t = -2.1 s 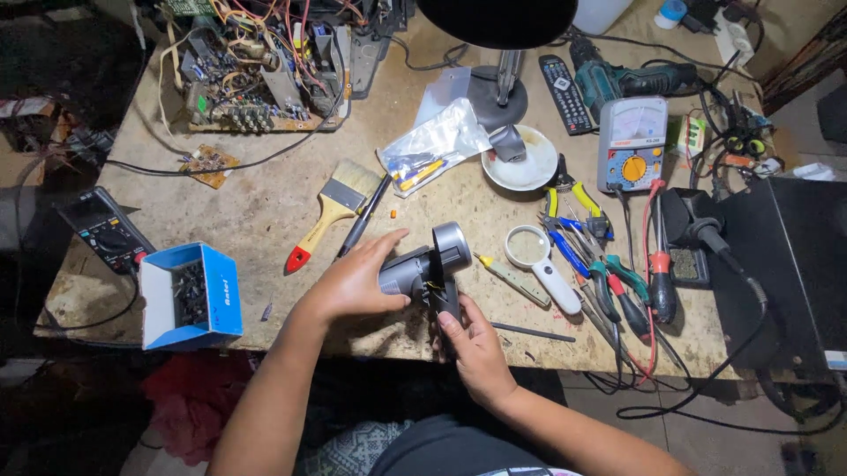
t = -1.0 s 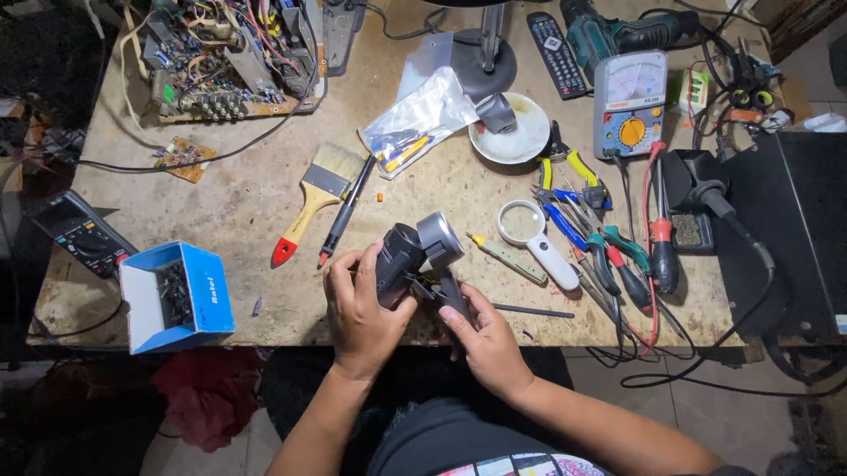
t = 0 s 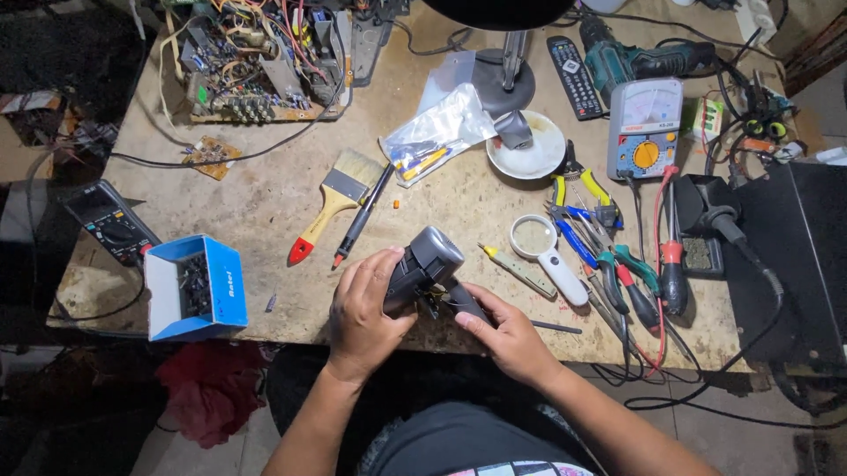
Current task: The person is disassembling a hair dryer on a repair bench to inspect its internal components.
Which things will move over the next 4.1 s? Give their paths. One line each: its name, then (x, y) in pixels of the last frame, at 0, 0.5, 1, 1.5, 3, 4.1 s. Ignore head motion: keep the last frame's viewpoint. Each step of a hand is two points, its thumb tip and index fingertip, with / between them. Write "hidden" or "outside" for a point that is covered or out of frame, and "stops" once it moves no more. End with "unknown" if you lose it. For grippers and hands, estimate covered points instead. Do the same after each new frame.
gray hair dryer body: (410, 283) (409, 280) (404, 277) (402, 270) (399, 269) (408, 277)
hair dryer rear cover with round grille: (438, 257) (436, 251) (428, 247) (424, 241) (421, 238) (425, 246)
left hand: (412, 306)/(404, 251) (406, 298)/(404, 242) (407, 292)/(403, 234) (408, 289)/(396, 229) (410, 288)/(391, 230) (415, 297)/(398, 230)
right hand: (462, 317)/(457, 286) (452, 313)/(450, 278) (451, 309)/(448, 274) (451, 303)/(446, 272) stops

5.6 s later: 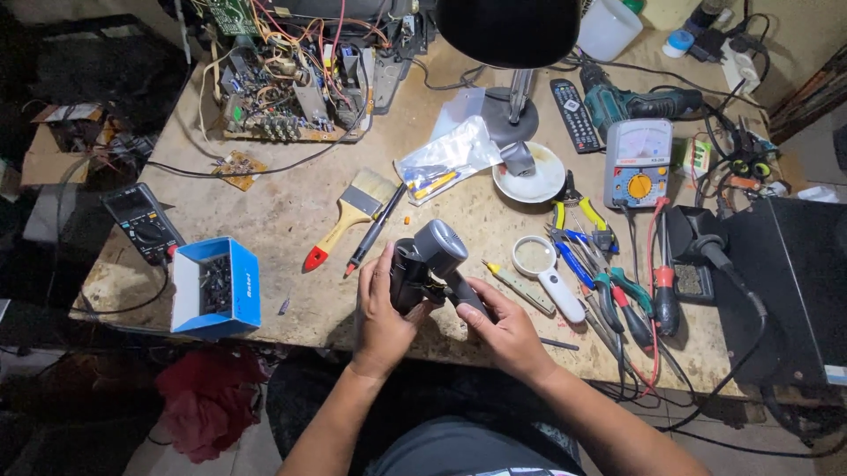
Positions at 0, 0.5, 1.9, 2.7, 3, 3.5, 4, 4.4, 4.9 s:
gray hair dryer body: (412, 280) (410, 277) (407, 288) (405, 291) stops
left hand: (431, 304)/(392, 243) (426, 310)/(396, 242) (462, 332)/(433, 304) (456, 322)/(444, 308) (461, 317)/(452, 307) (454, 313)/(451, 305) (451, 310)/(454, 312) (452, 313)/(456, 326) (449, 319)/(441, 308)
right hand: (463, 308)/(460, 278) (454, 299)/(449, 273) (452, 307)/(446, 301) (429, 257)/(433, 230) (435, 253)/(438, 226) (435, 254)/(436, 229) (435, 256)/(436, 230) (441, 256)/(434, 228) (439, 250)/(430, 224)

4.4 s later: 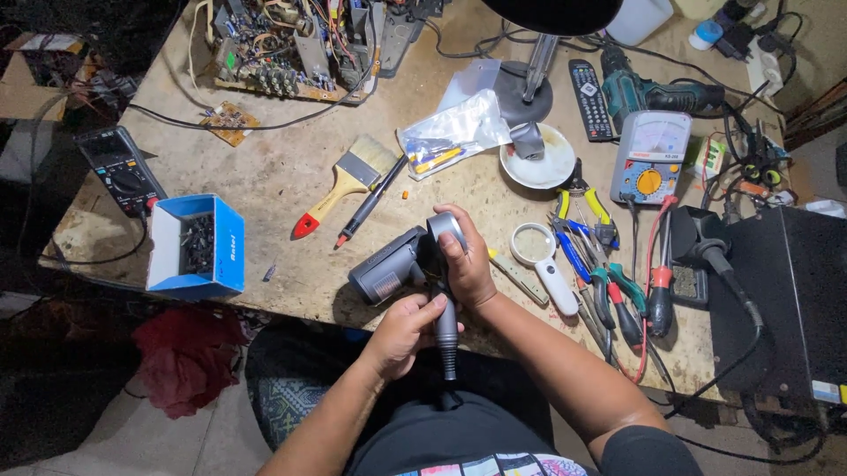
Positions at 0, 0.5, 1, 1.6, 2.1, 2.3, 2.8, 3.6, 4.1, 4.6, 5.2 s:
gray hair dryer body: (400, 270) (396, 269) (399, 268) (401, 267) (417, 263) (418, 267) (404, 264) (391, 275) (407, 264) (397, 281) (396, 301)
hair dryer rear cover with round grille: (446, 234) (445, 231) (464, 229) (458, 247) stops
left hand: (449, 293)/(452, 306) (444, 298)/(437, 286) (445, 299)/(437, 287) (443, 310)/(443, 306) (402, 286)/(417, 223) (404, 288)/(419, 224) (410, 263)/(393, 233) (402, 312)/(375, 240) (425, 278)/(397, 231) (412, 304)/(388, 245) (414, 330)/(378, 270)
right hand: (444, 232)/(438, 203) (441, 226)/(434, 198) (444, 236)/(467, 200) (450, 321)/(450, 294) (466, 316)/(454, 287) (460, 318)/(453, 292) (456, 323)/(451, 290) (444, 309)/(439, 275) (438, 288)/(439, 272) (439, 306)/(433, 282) (438, 321)/(438, 290)

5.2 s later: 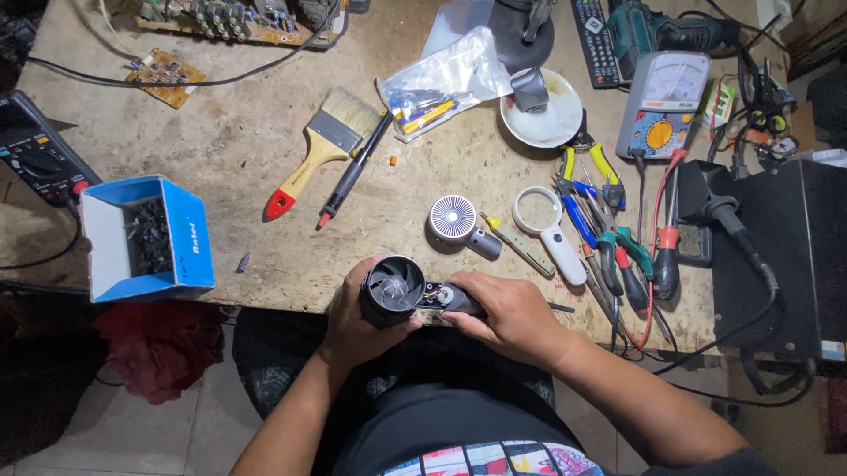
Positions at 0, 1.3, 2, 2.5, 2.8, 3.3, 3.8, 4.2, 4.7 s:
gray hair dryer body: (397, 294) (403, 280) (405, 275) (408, 277) (405, 275) (416, 288) (412, 291) (417, 276) (407, 303)
left hand: (418, 322)/(373, 259) (425, 307)/(380, 244) (429, 301)/(380, 248) (432, 302)/(386, 246) (431, 298)/(381, 247) (433, 320)/(385, 256) (432, 336)/(421, 285) (435, 320)/(426, 277) (424, 346)/(422, 280)
right hand: (448, 315)/(444, 279) (448, 299)/(449, 267) (446, 290)/(450, 261) (438, 293)/(435, 261) (441, 289)/(443, 256) (452, 293)/(442, 261) (446, 298)/(439, 263) (448, 291)/(443, 255) (458, 318)/(450, 266)

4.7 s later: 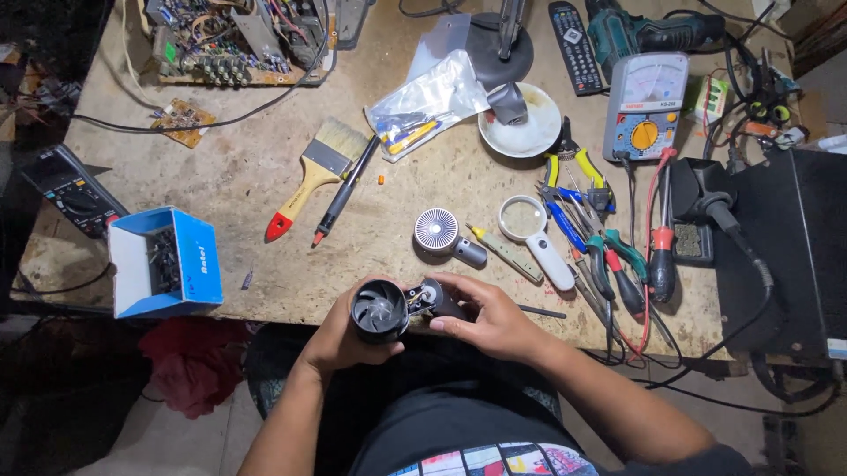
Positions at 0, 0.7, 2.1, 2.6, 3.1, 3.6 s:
gray hair dryer body: (386, 309) (379, 297) (392, 292) (385, 296) (396, 293) (393, 299)
left hand: (404, 350)/(403, 287) (399, 326)/(402, 268) (399, 301)/(405, 259) (402, 317)/(406, 261) (397, 313)/(420, 269) (391, 321)/(418, 279)
right hand: (433, 322)/(427, 273) (418, 295)/(419, 245) (439, 284)/(439, 240) (430, 303)/(431, 265) (444, 300)/(448, 254) (437, 313)/(431, 288)

